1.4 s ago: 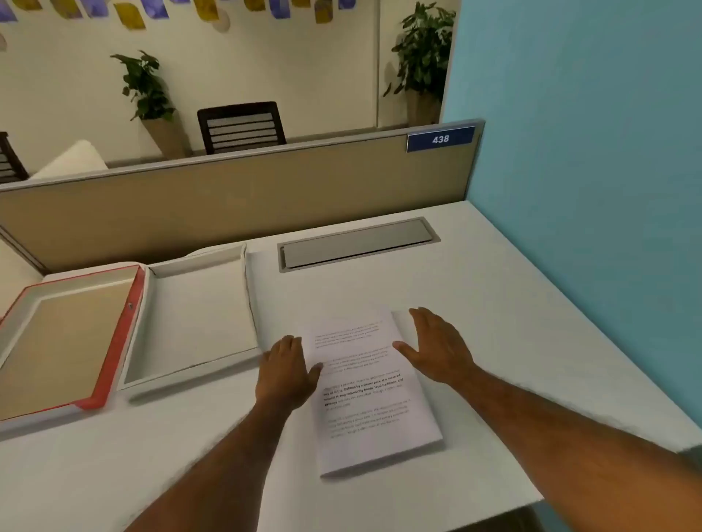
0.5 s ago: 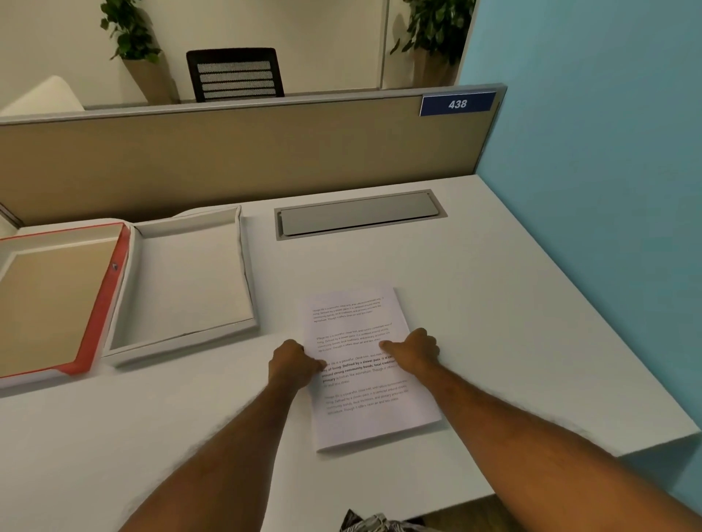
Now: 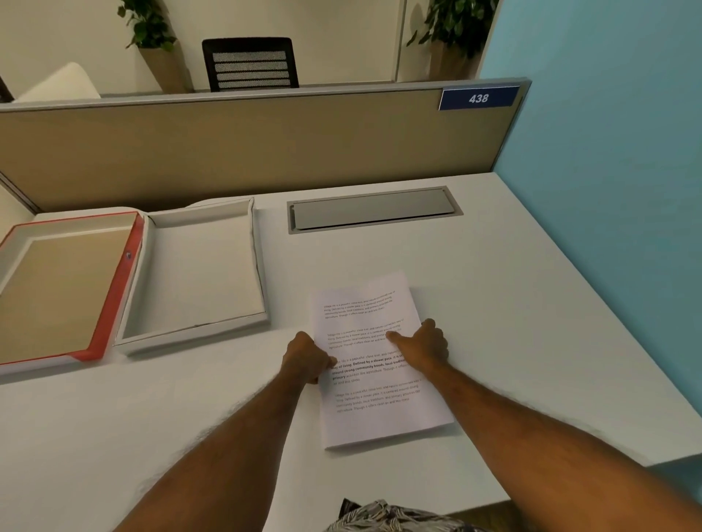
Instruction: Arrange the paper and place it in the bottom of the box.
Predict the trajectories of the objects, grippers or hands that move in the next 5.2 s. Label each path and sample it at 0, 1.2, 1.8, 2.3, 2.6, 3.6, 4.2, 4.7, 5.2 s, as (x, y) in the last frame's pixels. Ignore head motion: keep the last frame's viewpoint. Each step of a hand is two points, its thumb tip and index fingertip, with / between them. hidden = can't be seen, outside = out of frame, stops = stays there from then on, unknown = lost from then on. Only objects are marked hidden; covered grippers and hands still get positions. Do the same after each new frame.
stack of printed white paper: (375, 358) (373, 332) (371, 305) (378, 310) (376, 309) (370, 306) (362, 287) (352, 310) (290, 292)
left hand: (337, 364)/(317, 352) (339, 321)/(326, 313) (333, 312)/(316, 288) (321, 234)/(314, 251) (293, 243)/(302, 235) (321, 293)/(312, 278) (316, 307)/(311, 306) (300, 315)/(296, 327) (237, 300)/(237, 312)
right hand: (386, 333)/(421, 330) (406, 313)/(412, 303) (405, 304)/(417, 289) (412, 234)/(439, 233) (440, 231)/(436, 242) (409, 292)/(420, 272) (398, 306)/(402, 295) (387, 313)/(390, 311) (324, 292)/(331, 290)

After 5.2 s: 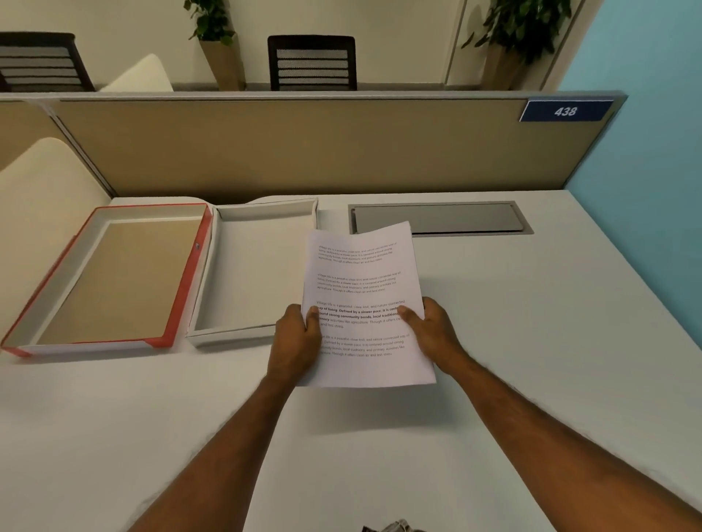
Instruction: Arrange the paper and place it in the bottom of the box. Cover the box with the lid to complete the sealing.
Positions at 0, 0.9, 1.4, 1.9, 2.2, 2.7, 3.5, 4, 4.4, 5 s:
stack of printed white paper: (364, 304) (263, 257) (263, 264) (260, 264) (258, 270) stops
red-edged box lid: (123, 276) (123, 276) (123, 276) (123, 276) (123, 276) (123, 276) (129, 279) (124, 268) (97, 244) (155, 204)
left hand: (312, 307)/(309, 319) (221, 257)/(218, 270) (230, 272)/(225, 279) (242, 286)/(222, 275) (240, 299)/(220, 274) (164, 339)/(129, 308) (62, 332)/outside (56, 315)/(40, 322) (46, 290)/(3, 294) (68, 263)/(113, 262)
right hand: (401, 309)/(405, 306) (292, 252)/(299, 256) (296, 269)/(301, 268) (281, 276)/(290, 264) (275, 297)/(295, 268) (221, 330)/(248, 286) (160, 338)/(161, 338) (170, 329)/(161, 326) (123, 336)/(126, 275) (148, 290)/(153, 254)

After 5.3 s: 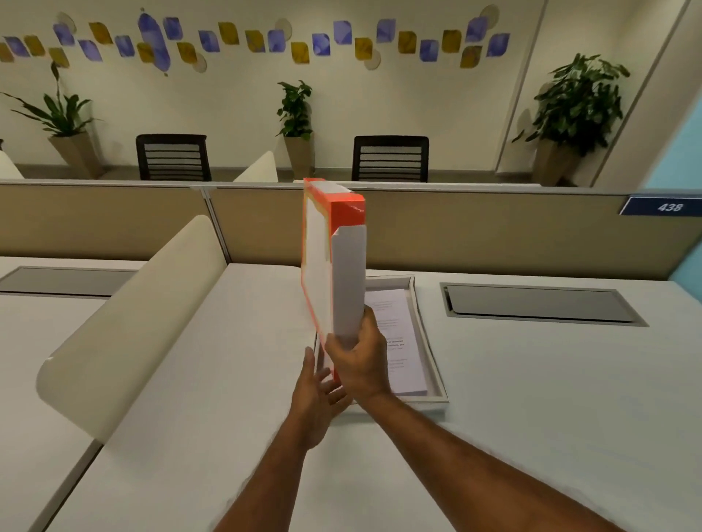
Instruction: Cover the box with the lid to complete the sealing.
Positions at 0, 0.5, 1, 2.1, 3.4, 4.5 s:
red-edged box lid: (331, 269) (362, 289) (369, 296) (372, 316) (371, 342) (370, 344)
left hand: (312, 347)/(340, 359) (333, 344)/(333, 340) (321, 335)/(317, 327) (308, 315)/(329, 322) (336, 298)/(322, 295) (333, 332)/(319, 320)
right hand: (324, 334)/(349, 305) (390, 319)/(427, 301) (448, 305)/(448, 298) (437, 347)/(435, 337) (396, 306)/(406, 295) (400, 338)/(417, 315)

